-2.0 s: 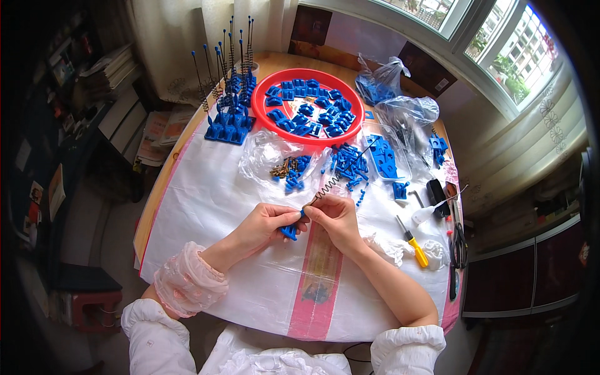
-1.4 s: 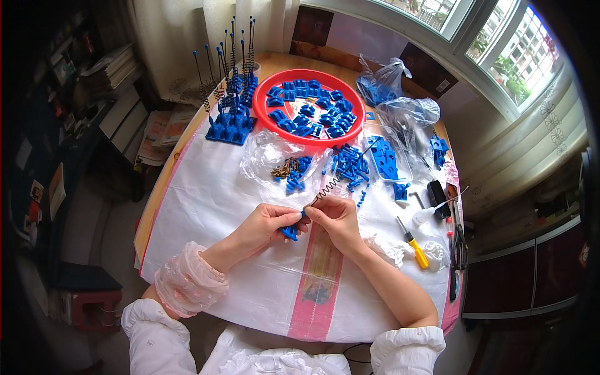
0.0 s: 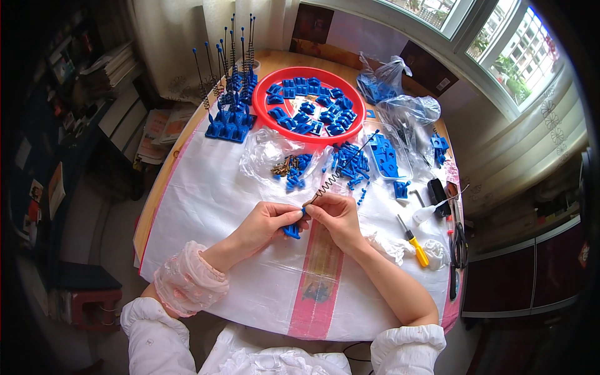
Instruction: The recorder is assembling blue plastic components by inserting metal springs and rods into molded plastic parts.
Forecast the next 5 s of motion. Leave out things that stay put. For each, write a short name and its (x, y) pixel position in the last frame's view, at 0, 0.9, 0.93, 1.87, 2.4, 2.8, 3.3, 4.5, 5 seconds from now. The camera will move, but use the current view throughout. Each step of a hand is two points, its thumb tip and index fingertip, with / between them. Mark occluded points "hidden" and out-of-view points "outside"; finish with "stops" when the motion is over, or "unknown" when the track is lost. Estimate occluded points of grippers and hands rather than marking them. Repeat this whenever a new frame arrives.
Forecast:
blue plastic base with black coiled spring rod: (305, 210) (305, 206) (305, 206) (307, 206) (306, 206) (300, 201) (302, 202) (310, 191) (311, 192)
left hand: (299, 213)/(309, 213) (301, 218)/(304, 210) (300, 218)/(304, 209) (301, 218)/(304, 208) (301, 217)/(305, 209) (293, 210)/(294, 199) (291, 206)/(291, 198) (298, 201)/(290, 175) (293, 195)/(286, 173)
right hand: (308, 208)/(308, 211) (309, 211)/(305, 205) (309, 211)/(305, 206) (309, 212)/(304, 205) (309, 211)/(303, 205) (305, 210)/(301, 196) (313, 201)/(307, 198) (324, 191)/(317, 186) (324, 191)/(320, 189)

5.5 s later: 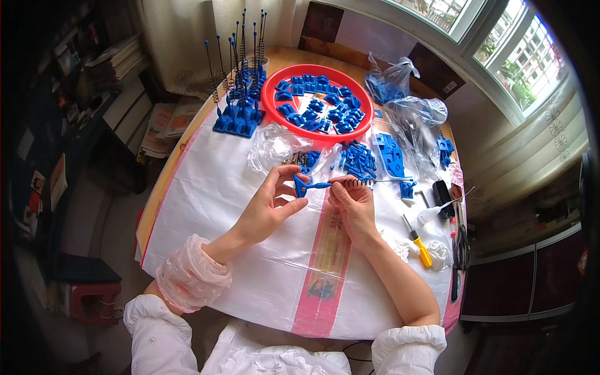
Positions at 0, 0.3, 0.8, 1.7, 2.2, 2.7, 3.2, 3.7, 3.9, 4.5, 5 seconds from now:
blue plastic base with black coiled spring rod: (322, 186) (323, 186) (322, 186) (324, 186) (326, 191) (324, 198) (318, 210) (315, 198) stops
left hand: (306, 201)/(301, 170) (307, 204)/(301, 171) (305, 205)/(305, 181) (308, 204)/(303, 174) (296, 184)/(300, 181) (289, 180)/(295, 185) (309, 213)/(315, 216) (310, 211)/(318, 211) (309, 212)/(316, 210) (309, 211)/(317, 210) (309, 207)/(315, 208)
right hand: (334, 184)/(329, 183) (335, 184)/(331, 183) (334, 184)/(330, 184) (336, 183)/(332, 182) (338, 184)/(336, 185) (335, 190)/(333, 191) (326, 199)/(327, 203) (320, 200)/(318, 197) (316, 205)/(316, 200) (316, 204)/(315, 202) (325, 194)/(319, 193)

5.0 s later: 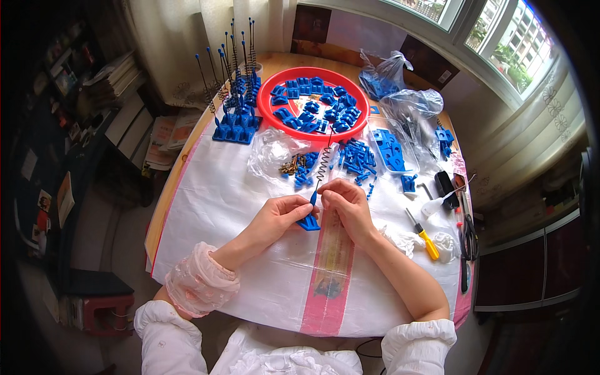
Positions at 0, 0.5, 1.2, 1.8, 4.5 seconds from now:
small knife with black handle: (464, 270) (464, 270) (464, 270) (463, 272) (345, 219)
left hand: (310, 207)/(317, 208) (311, 208)/(318, 208) (308, 206)/(315, 212) (307, 206)/(314, 211) (319, 217)/(326, 224)
right hand: (326, 193)/(321, 193) (421, 157)/(416, 162) (478, 259)/(480, 262) (461, 283)/(469, 271) (355, 223)/(358, 223)

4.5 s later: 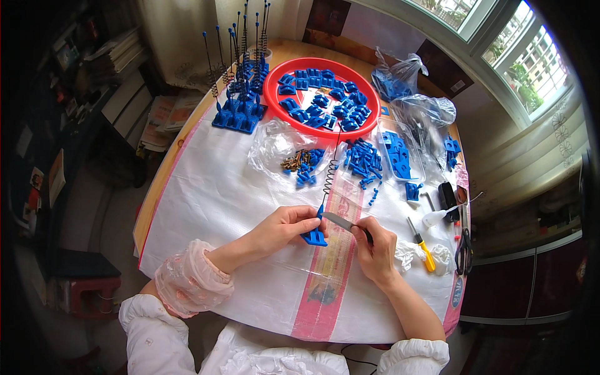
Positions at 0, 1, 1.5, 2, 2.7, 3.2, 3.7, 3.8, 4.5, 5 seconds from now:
blue plastic base with black coiled spring rod: (321, 211) (323, 214) (331, 226) stops
small knife with black handle: (347, 225) (352, 235) (334, 239) (335, 238) stops
left hand: (320, 220)/(326, 228) (321, 224)/(328, 230) (327, 243)/(338, 238) stops
right hand: (355, 228)/(358, 229) (356, 236)/(361, 224) (338, 243)/(349, 227) (338, 244)/(347, 228) (338, 241)/(348, 227) stops

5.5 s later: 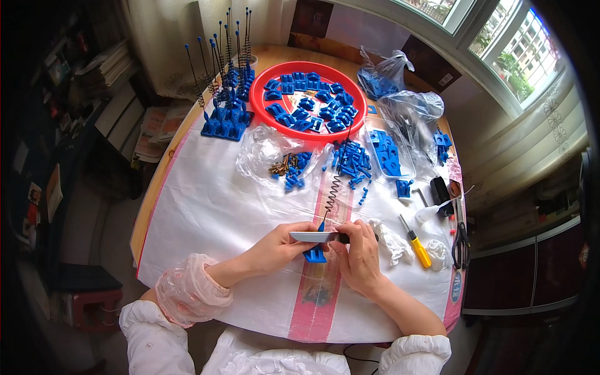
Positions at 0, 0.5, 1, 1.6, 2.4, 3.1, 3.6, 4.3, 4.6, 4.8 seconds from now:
small knife with black handle: (327, 237) (326, 237) (328, 236) (329, 239) (331, 267) (329, 267) (332, 261) (332, 261) (389, 248) (501, 250)
left hand: (316, 245)/(328, 239) (315, 244)/(327, 239) (316, 243)/(327, 239) (317, 239)/(327, 238) (317, 239)/(328, 239) (317, 239)/(328, 240) (318, 237)/(327, 239) (318, 238)/(326, 240) (315, 236)/(322, 238) (310, 233)/(317, 234)
right hand: (335, 242)/(340, 230) (334, 242)/(340, 229) (335, 240)/(342, 228) (337, 244)/(342, 231) (329, 252)/(326, 233) (330, 252)/(326, 236) (341, 251)/(333, 230) (338, 245)/(340, 238) (393, 219)/(401, 222) (499, 222)/(501, 222)

